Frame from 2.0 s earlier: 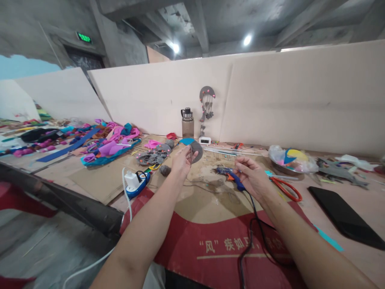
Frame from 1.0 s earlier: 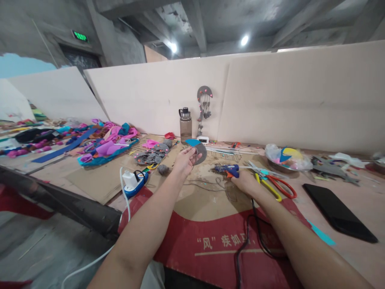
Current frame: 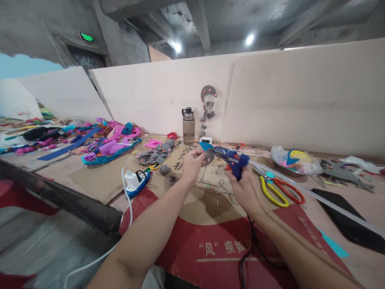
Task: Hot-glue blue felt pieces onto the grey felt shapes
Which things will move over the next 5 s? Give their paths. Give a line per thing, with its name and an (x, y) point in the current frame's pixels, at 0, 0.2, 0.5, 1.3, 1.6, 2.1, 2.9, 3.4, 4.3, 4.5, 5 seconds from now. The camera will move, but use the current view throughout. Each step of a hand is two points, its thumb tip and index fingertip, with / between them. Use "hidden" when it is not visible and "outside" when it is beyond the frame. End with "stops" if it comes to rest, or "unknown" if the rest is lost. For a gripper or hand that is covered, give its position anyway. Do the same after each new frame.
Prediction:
grey and blue felt crescent: (207, 152) (207, 151) (208, 152) (208, 151) (208, 151) (209, 153) (218, 157) (218, 158) (221, 159) stops
blue hot glue gun: (233, 160) (232, 160) (232, 161) (236, 159) (237, 159) (237, 164) (230, 172) stops
grey yarn strand: (217, 185) (217, 185) (217, 185) (217, 185) (217, 185) (208, 186) (216, 189) (226, 189) stops
left hand: (208, 152)/(205, 154) (208, 153)/(206, 154) (209, 153)/(207, 154) (207, 152)/(206, 152) (207, 152)/(206, 152) (207, 152)/(205, 153) (212, 159)/(216, 156) (217, 159)/(216, 159) (220, 160)/(218, 160) stops
right hand: (228, 169)/(229, 163) (228, 170)/(228, 163) (227, 170)/(228, 163) (231, 169)/(233, 160) (232, 168)/(233, 161) (232, 171)/(233, 170) (215, 163)/(222, 161) (226, 163)/(226, 162) (231, 159)/(231, 165) stops

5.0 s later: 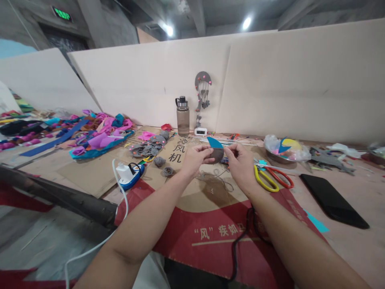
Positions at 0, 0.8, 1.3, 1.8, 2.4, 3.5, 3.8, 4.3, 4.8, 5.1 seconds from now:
grey and blue felt crescent: (217, 150) (216, 152) (218, 153) (216, 153) (216, 153) (221, 153) (219, 151) (217, 151) (200, 137) (207, 140)
grey yarn strand: (221, 178) (222, 179) (222, 179) (221, 179) (221, 179) (222, 179) (222, 179) (221, 178) (207, 170) (213, 174)
left hand: (215, 149)/(213, 150) (214, 152)/(210, 150) (217, 152)/(214, 151) (215, 149)/(213, 151) (217, 149)/(214, 153) (219, 155)/(219, 153) (219, 152)/(216, 150) (215, 146)/(212, 149) (194, 134)/(193, 137) (204, 140)/(205, 141)
right hand: (226, 148)/(225, 153) (221, 150)/(222, 154) (223, 148)/(225, 153) (223, 150)/(225, 154) (220, 153)/(222, 155) (220, 152)/(222, 154) (219, 152)/(221, 154) (217, 153)/(219, 157) (231, 155)/(234, 161) (214, 155)/(218, 153)

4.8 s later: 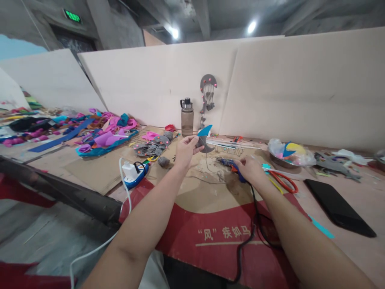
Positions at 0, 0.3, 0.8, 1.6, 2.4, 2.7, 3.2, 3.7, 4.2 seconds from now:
grey and blue felt crescent: (205, 139) (212, 142) (220, 148) (223, 152) (224, 153) (222, 157) (224, 156) (219, 155) (220, 154)
blue hot glue gun: (232, 166) (225, 162) stops
grey yarn strand: (211, 172) (218, 175) (223, 179) (225, 180) stops
left hand: (199, 135)/(198, 138) (209, 142)/(210, 143) (217, 146)/(217, 147) (220, 148)/(218, 150) (219, 147)/(214, 150) (217, 148)/(213, 150) (225, 152)/(223, 154) (222, 154)/(221, 153) (222, 153)/(220, 152)
right hand: (235, 158)/(238, 163) (218, 156)/(222, 155) (223, 152)/(223, 156) (231, 150)/(229, 152) (229, 151)/(229, 154) (225, 153)/(228, 159) (225, 153)/(224, 156) stops

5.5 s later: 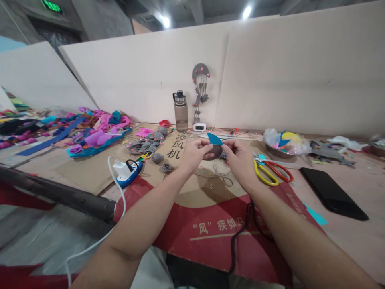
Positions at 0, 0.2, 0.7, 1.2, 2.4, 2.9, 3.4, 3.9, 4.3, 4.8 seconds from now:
grey and blue felt crescent: (214, 147) (214, 147) (215, 148) (212, 146) (208, 146) (208, 145) (214, 150) (217, 150) (214, 149) (206, 144)
left hand: (215, 145)/(212, 146) (215, 146)/(211, 147) (214, 147)/(212, 146) (209, 144)/(208, 144) (206, 143)/(204, 143) (210, 144)/(206, 143) (216, 149)/(213, 150) (219, 153)/(218, 154) (218, 148)/(215, 150) (209, 141)/(207, 143)
right hand: (223, 145)/(222, 145) (222, 146)/(221, 147) (220, 147)/(223, 150) (219, 147)/(219, 147) (228, 144)/(228, 149) (226, 144)/(224, 141) (217, 150)/(218, 153) (219, 150)/(220, 154) (217, 150)/(218, 153) (225, 144)/(225, 148)

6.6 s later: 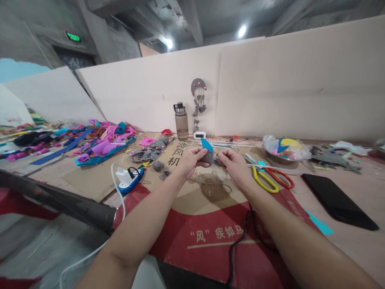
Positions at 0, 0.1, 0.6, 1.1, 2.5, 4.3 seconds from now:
grey and blue felt crescent: (207, 152) (205, 150) (198, 144) (199, 143) (191, 140) (188, 142)
blue hot glue gun: (225, 167) (225, 167) (225, 167) (227, 164) (221, 144) (231, 140)
grey yarn strand: (217, 181) (217, 182) (220, 149) (205, 173) (209, 173) (209, 174)
left hand: (210, 149)/(209, 153) (208, 147)/(206, 151) (199, 143)/(198, 145) (200, 144)/(199, 145) (192, 138)/(188, 143) (189, 141)/(190, 138)
right hand: (217, 154)/(220, 159) (217, 155)/(218, 157) (241, 151)/(237, 153) (230, 171)/(232, 171) (220, 155)/(221, 148) (228, 150)/(229, 149)

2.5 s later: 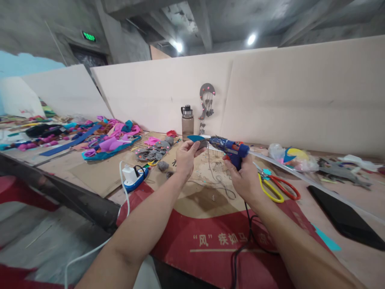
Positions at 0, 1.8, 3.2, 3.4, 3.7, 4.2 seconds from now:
grey and blue felt crescent: (199, 143) (197, 145) (195, 144) (188, 136) (193, 139) (206, 147)
blue hot glue gun: (233, 149) (242, 146) (244, 146) (238, 150) (233, 163) (232, 169)
grey yarn strand: (215, 177) (216, 178) (216, 178) (213, 173) (207, 175) (207, 179)
left hand: (200, 141)/(196, 146) (198, 144)/(199, 141) (198, 143)/(198, 141) (188, 137)/(188, 138) (194, 139)/(193, 139) (208, 144)/(207, 147)
right hand: (227, 159)/(228, 153) (237, 156)/(237, 155) (238, 156)/(238, 152) (231, 159)/(235, 159) (226, 168)/(233, 170) (232, 170)/(238, 172)

